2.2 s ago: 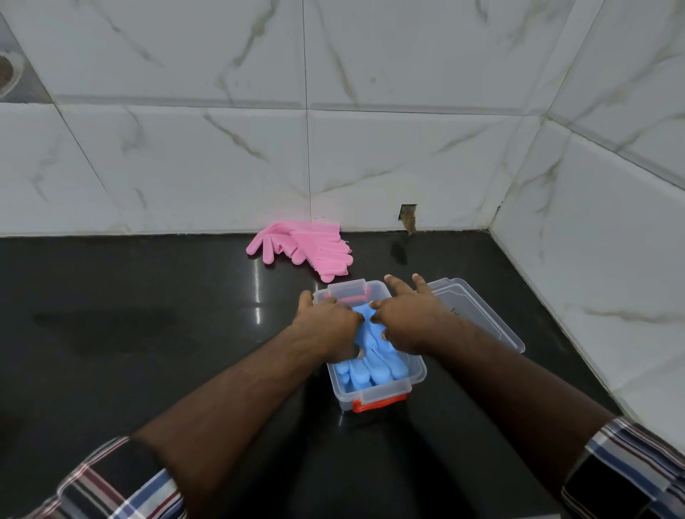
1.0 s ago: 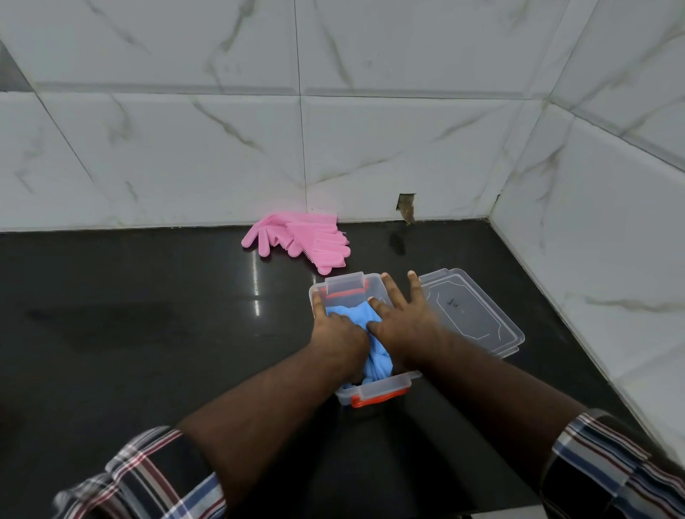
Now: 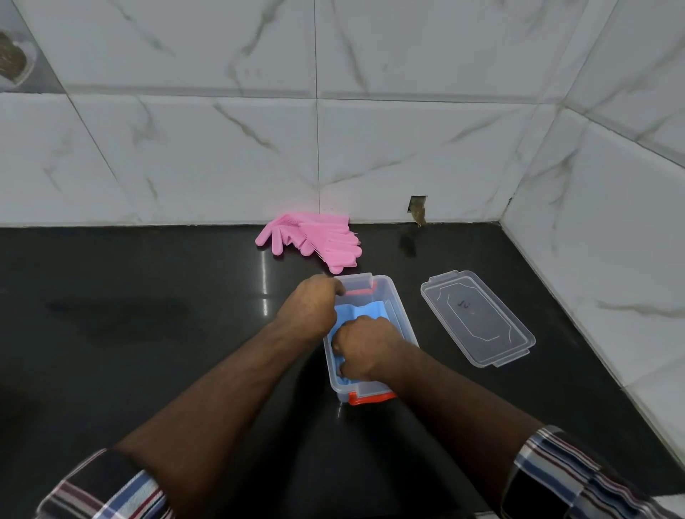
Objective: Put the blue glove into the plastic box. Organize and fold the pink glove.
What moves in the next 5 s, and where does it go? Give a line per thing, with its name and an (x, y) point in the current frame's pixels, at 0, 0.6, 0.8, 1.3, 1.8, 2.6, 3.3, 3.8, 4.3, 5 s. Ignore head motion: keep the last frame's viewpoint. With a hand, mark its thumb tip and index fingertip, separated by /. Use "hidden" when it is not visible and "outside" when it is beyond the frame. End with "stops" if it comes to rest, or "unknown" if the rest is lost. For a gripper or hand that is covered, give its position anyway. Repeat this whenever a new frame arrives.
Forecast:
blue rubber glove: (355, 317) (351, 340) (454, 307) stops
clear plastic box with red latches: (369, 336) (369, 337) (371, 336) (434, 327) (482, 322) stops
pink rubber glove: (331, 243) (331, 243) (331, 243) (331, 243) (331, 243) (328, 236) (309, 249) (315, 277) (318, 285) (331, 288)
left hand: (320, 305)/(341, 286) (320, 305)/(343, 289) (316, 299)/(339, 286) (386, 309)/(407, 292) (391, 310)/(404, 296) (318, 275)/(322, 265) (289, 257)/(288, 252) (286, 269)/(292, 264) (242, 247)/(245, 226) (297, 290)/(301, 297)
right hand: (335, 366)/(338, 345) (363, 351)/(362, 342) (327, 340)/(338, 328) (385, 336)/(391, 318) (426, 303)/(436, 297) (346, 248)/(356, 246) (329, 267)/(332, 255) (345, 273)/(346, 256) (394, 267)/(382, 245) (349, 318)/(350, 288)

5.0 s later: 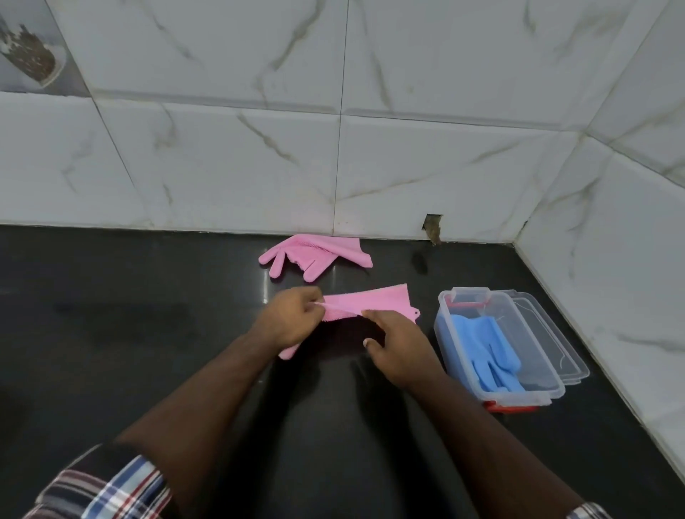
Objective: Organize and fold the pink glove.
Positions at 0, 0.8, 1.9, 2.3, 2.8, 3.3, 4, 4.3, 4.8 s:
pink rubber glove: (348, 306) (318, 376) (334, 386) (334, 397) stops
pink rubber glove: (316, 253) (316, 253) (316, 253) (316, 253) (312, 244) (336, 280) (351, 324) (352, 328) (359, 334)
left hand: (313, 306)/(316, 313) (280, 344)/(285, 342) (308, 328)/(310, 323) (318, 303)/(314, 288) (324, 283)/(314, 263) (346, 297)/(356, 293) (285, 297)/(288, 293) (312, 298)/(332, 269) (316, 283)/(316, 280)
right hand: (366, 339)/(366, 307) (363, 369)/(361, 358) (362, 335)/(360, 332) (352, 286)/(361, 271) (349, 245)/(347, 242) (395, 278)/(393, 277) (372, 315)/(383, 303) (350, 308)/(349, 298) (367, 321)/(363, 298)

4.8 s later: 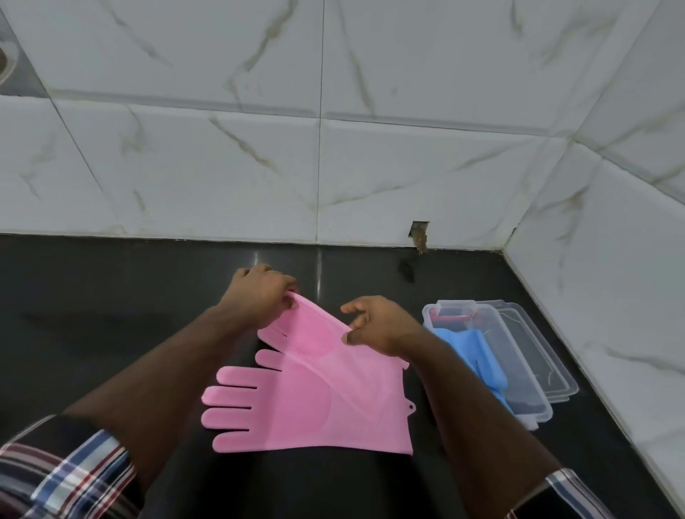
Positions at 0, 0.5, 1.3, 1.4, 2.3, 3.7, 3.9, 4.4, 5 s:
pink rubber glove: (337, 353) (309, 314) (295, 406) (297, 408) (311, 410) (304, 420) (309, 414) (309, 407) (315, 405)
left hand: (294, 298)/(294, 294) (270, 289)/(269, 291) (204, 385)/(202, 392) (200, 399)/(200, 400) (204, 399)/(207, 395) (210, 378)/(208, 383) (205, 401)/(202, 396) (199, 392)/(200, 395) (204, 383)/(208, 385)
right hand: (345, 340)/(342, 314) (367, 299)/(361, 303) (301, 443)/(300, 414) (284, 464)/(281, 423) (378, 360)/(381, 359) (364, 384)/(367, 379) (376, 377)/(380, 354) (387, 366)/(390, 359) (392, 364)/(397, 347)

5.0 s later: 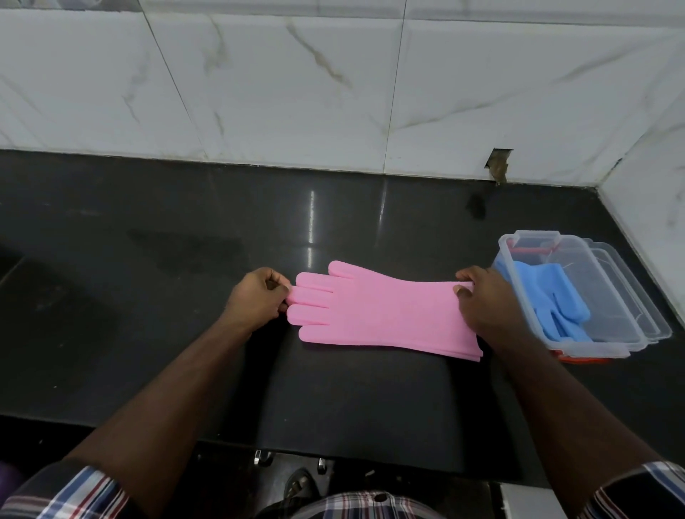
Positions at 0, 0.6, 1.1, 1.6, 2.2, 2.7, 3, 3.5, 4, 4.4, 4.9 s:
pink rubber glove: (391, 337) (391, 337) (391, 337) (391, 337) (398, 310) (400, 314) (368, 315) (336, 320) (332, 302) stops
pink rubber glove: (385, 310) (391, 310) (391, 310) (391, 310) (383, 306) (391, 307) (366, 308) (341, 312) (339, 297) stops
left hand: (284, 286)/(287, 289) (386, 310)/(381, 278) (390, 307)/(383, 272) (425, 311)/(408, 275) (429, 289)/(423, 267) (399, 266)/(402, 251) (301, 264)/(303, 250) (290, 294)/(298, 291) (291, 292)/(297, 293) (292, 293)/(297, 294) (284, 294)/(295, 298)
right hand: (459, 288)/(465, 273) (459, 289)/(467, 269) (461, 313)/(475, 287) (464, 316)/(472, 292) (463, 324)/(464, 304) (445, 302)/(445, 268) (426, 294)/(427, 259) (356, 287)/(353, 251) (313, 304)/(310, 290) (291, 297)/(291, 281) (287, 306)/(276, 278)

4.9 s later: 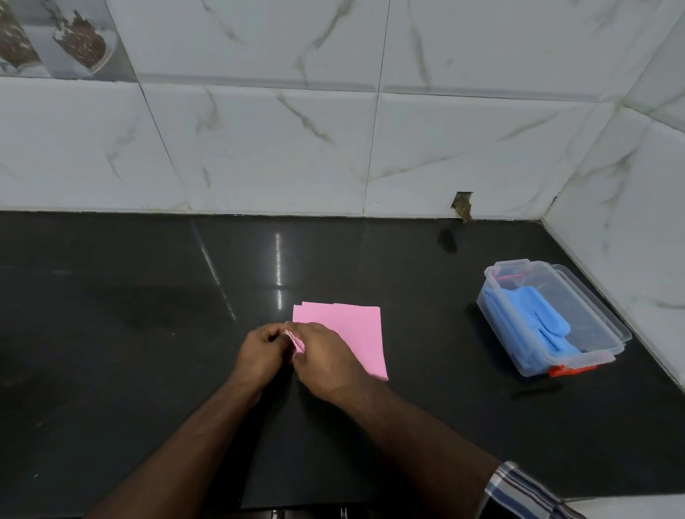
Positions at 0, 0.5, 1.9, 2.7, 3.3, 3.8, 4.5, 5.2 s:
pink rubber glove: (349, 340) (337, 348) (357, 337) (358, 335) (404, 342) (403, 347) (389, 349) (389, 349)
pink rubber glove: (347, 336) (334, 343) (352, 333) (353, 331) (405, 336) (402, 343) (385, 342) (382, 341)
left hand: (289, 339)/(301, 341) (298, 336)/(297, 339) (303, 325)/(311, 323) (314, 307)/(313, 315) (427, 273)/(425, 263) (353, 310)/(361, 301) (307, 329)/(302, 329) (295, 324)/(294, 314)
right hand: (299, 351)/(285, 324) (358, 319)/(344, 309) (330, 353)/(331, 350) (331, 353)/(335, 351) (459, 287)/(447, 291) (451, 360)/(446, 343) (368, 375)/(362, 366) (371, 372)/(364, 364)

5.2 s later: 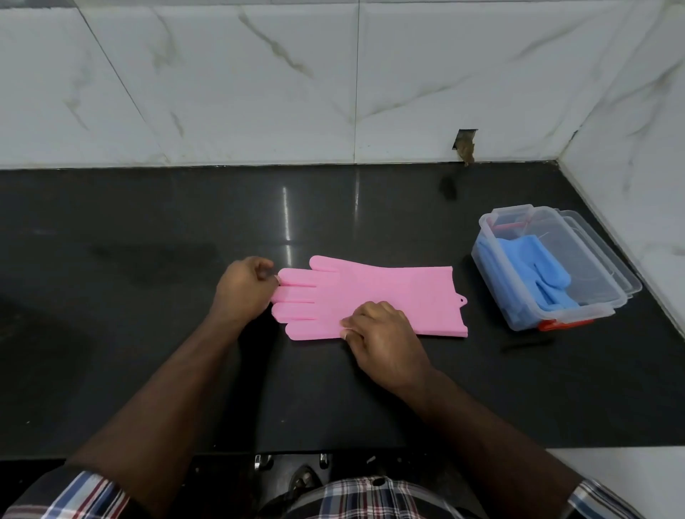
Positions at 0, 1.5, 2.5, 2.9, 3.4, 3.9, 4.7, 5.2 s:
pink rubber glove: (366, 304) (382, 301) (324, 289) (325, 291) (310, 301) (315, 301) (319, 302) (327, 301)
pink rubber glove: (364, 296) (379, 295) (321, 286) (322, 288) (308, 298) (312, 298) (316, 299) (324, 298)
left hand: (272, 280)/(273, 269) (380, 328)/(376, 270) (280, 300)/(286, 296) (277, 300)/(286, 285) (278, 292)/(286, 284) (273, 286)/(283, 275) (299, 301)/(291, 270) (304, 303)/(289, 268)
right hand: (347, 327)/(341, 320) (434, 297)/(437, 266) (298, 314)/(289, 279) (270, 324)/(272, 286) (319, 288)/(312, 270) (304, 301)/(305, 273) (305, 307)/(298, 278) (334, 278)/(337, 282)

